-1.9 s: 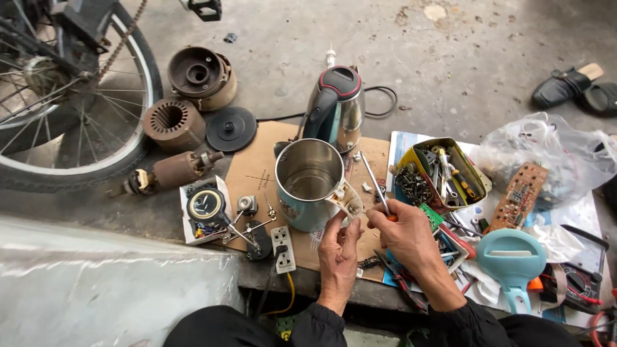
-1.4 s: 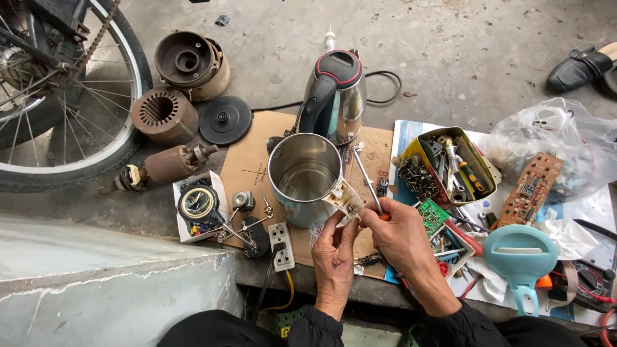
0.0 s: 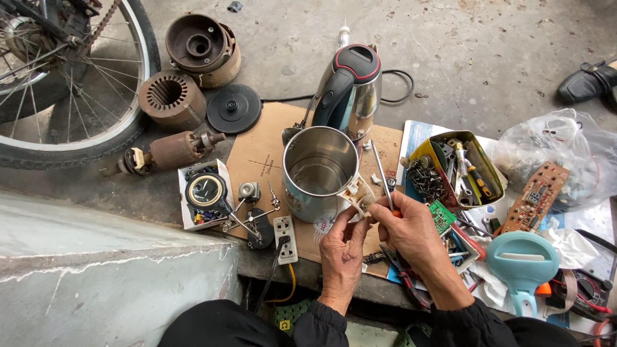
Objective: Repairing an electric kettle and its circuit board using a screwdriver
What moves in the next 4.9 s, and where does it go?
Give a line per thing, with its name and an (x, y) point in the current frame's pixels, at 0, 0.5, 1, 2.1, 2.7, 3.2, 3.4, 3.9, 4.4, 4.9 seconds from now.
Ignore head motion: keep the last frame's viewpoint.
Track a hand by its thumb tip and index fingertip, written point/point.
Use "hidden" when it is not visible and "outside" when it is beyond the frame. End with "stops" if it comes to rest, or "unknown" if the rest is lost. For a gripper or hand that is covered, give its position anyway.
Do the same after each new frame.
screwdriver with orange and black handle: (392, 207) (393, 208) (412, 237) (472, 242) (466, 242) (466, 241) (461, 243) (451, 235) (451, 225) (448, 229)
right hand: (370, 207)/(374, 217) (370, 205)/(373, 215) (397, 208)/(391, 209) (502, 246)/(518, 252) (492, 243)/(508, 247) (492, 242)/(508, 246) (487, 251)/(503, 249) (472, 232)/(474, 238) (472, 220)/(482, 220) (461, 242)/(472, 226)

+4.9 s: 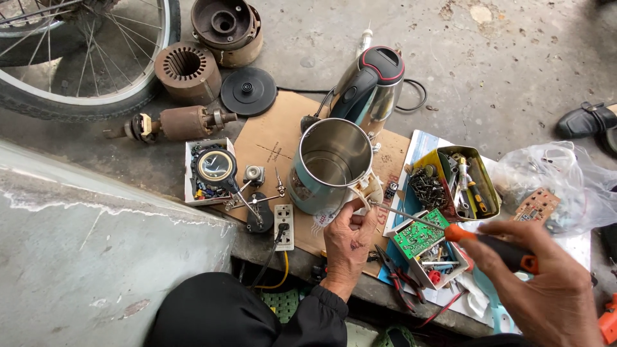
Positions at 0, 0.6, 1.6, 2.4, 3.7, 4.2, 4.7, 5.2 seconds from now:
screwdriver with orange and black handle: (455, 233) (452, 221) (451, 227) (446, 231) (443, 228) (438, 230) (441, 229) (432, 224)
right hand: (467, 247)/(479, 233) (476, 245)/(473, 220) (497, 254)/(460, 234) (445, 228)/(430, 233) (440, 225)/(432, 234) (459, 239)/(447, 232) (437, 232)/(433, 236) (460, 231)/(451, 237)

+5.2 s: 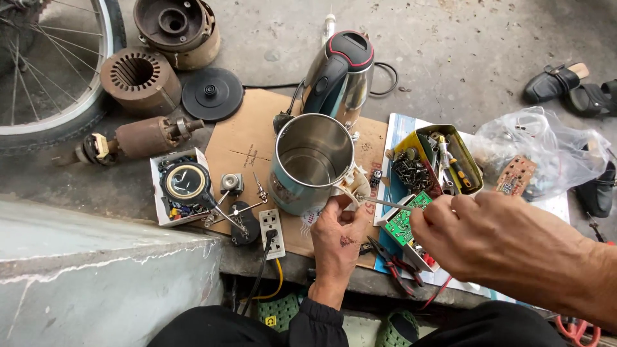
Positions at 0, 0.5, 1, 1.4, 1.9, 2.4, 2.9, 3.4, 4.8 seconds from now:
light blue lidless electric kettle: (312, 165) (314, 166) (313, 164) (314, 162) (316, 164) (316, 153) (324, 155) (326, 155) (316, 160)
screwdriver with orange and black handle: (424, 213) (434, 218) (429, 215) (433, 220) (432, 214) (434, 217) (426, 218) (430, 217) (449, 231)
left hand: (369, 206)/(360, 203) (368, 207)/(365, 210) (366, 206)/(362, 201) (367, 205)/(367, 199) (370, 206)/(369, 201) (365, 197)/(363, 188) (352, 176)/(369, 197) (364, 175)/(373, 201) (346, 193)/(349, 187)
right hand: (454, 216)/(446, 224) (425, 231)/(419, 211) (470, 228)/(439, 224) (467, 243)/(424, 212) (405, 217)/(416, 218) (461, 246)/(423, 214) (435, 237)/(431, 227) (450, 234)/(429, 217) (471, 233)/(430, 216)

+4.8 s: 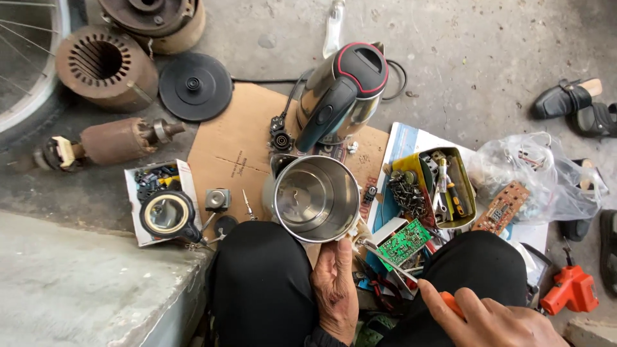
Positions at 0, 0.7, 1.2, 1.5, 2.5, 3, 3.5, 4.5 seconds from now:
screwdriver with orange and black handle: (442, 298) (434, 304) (436, 295) (437, 296) (436, 292) (430, 282) (434, 289) (429, 296)
left hand: (344, 244)/(346, 227) (345, 243)/(349, 231) (345, 242)/(353, 229) (343, 235)/(349, 223) (337, 238)/(347, 222) (334, 233)/(345, 222) (336, 233)/(349, 224) (334, 231)/(353, 243)
right hand: (462, 302)/(426, 280) (428, 298)/(413, 293) (446, 307)/(422, 286) (453, 298)/(421, 278) (459, 302)/(424, 278) (425, 301)/(419, 279) (463, 316)/(427, 294) (425, 312)/(418, 277)

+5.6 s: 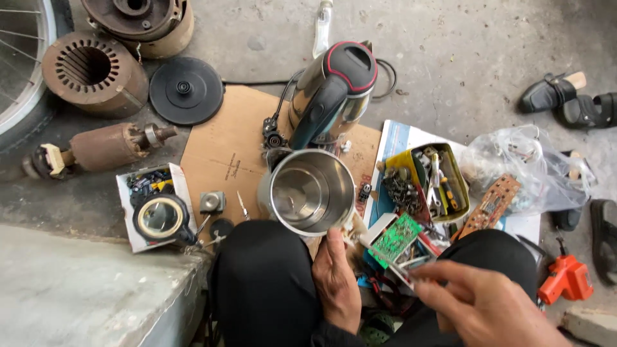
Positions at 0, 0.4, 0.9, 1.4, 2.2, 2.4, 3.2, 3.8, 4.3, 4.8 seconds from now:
light blue lidless electric kettle: (309, 193) (308, 189) (312, 183) (309, 183) (308, 179) (310, 177) (310, 186) (319, 195) (305, 192) (318, 258)
screwdriver with orange and black handle: (426, 293) (429, 287) (429, 282) (426, 275) (429, 268) (428, 264) (431, 271) (441, 258) (488, 264) (499, 291)
left hand: (332, 234)/(342, 221) (332, 230)/(337, 215) (336, 222)/(343, 209) (333, 219)/(339, 204) (333, 214)/(343, 205) (334, 213)/(348, 209) (333, 218)/(352, 222) (343, 228)/(351, 256) (357, 238)/(349, 216) (323, 239)/(331, 228)
right hand: (418, 289)/(409, 287) (450, 285)/(417, 271) (419, 289)/(412, 275) (435, 281)/(420, 261) (419, 270)/(416, 270) (417, 273)/(427, 268) (420, 267)/(444, 286) (431, 254)/(456, 264) (501, 278)/(495, 246) unknown

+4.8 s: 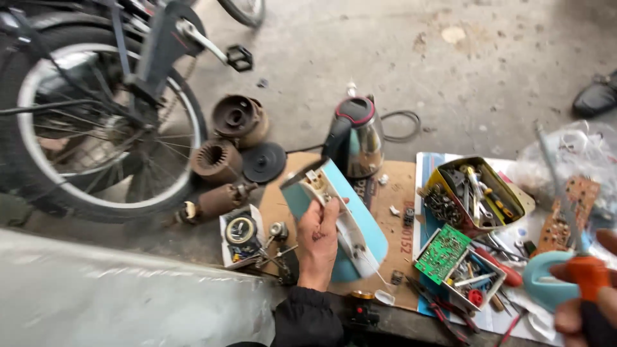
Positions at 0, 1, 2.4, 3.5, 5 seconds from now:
light blue lidless electric kettle: (335, 222) (369, 264) (335, 226) (361, 223) (352, 214)
screwdriver with orange and black handle: (490, 221) (519, 248) (506, 242) outside (501, 242)
left hand: (333, 200)/(346, 201) (318, 222)/(338, 212) (343, 205)/(347, 199) (397, 250)/(392, 237) (369, 236)/(364, 249)

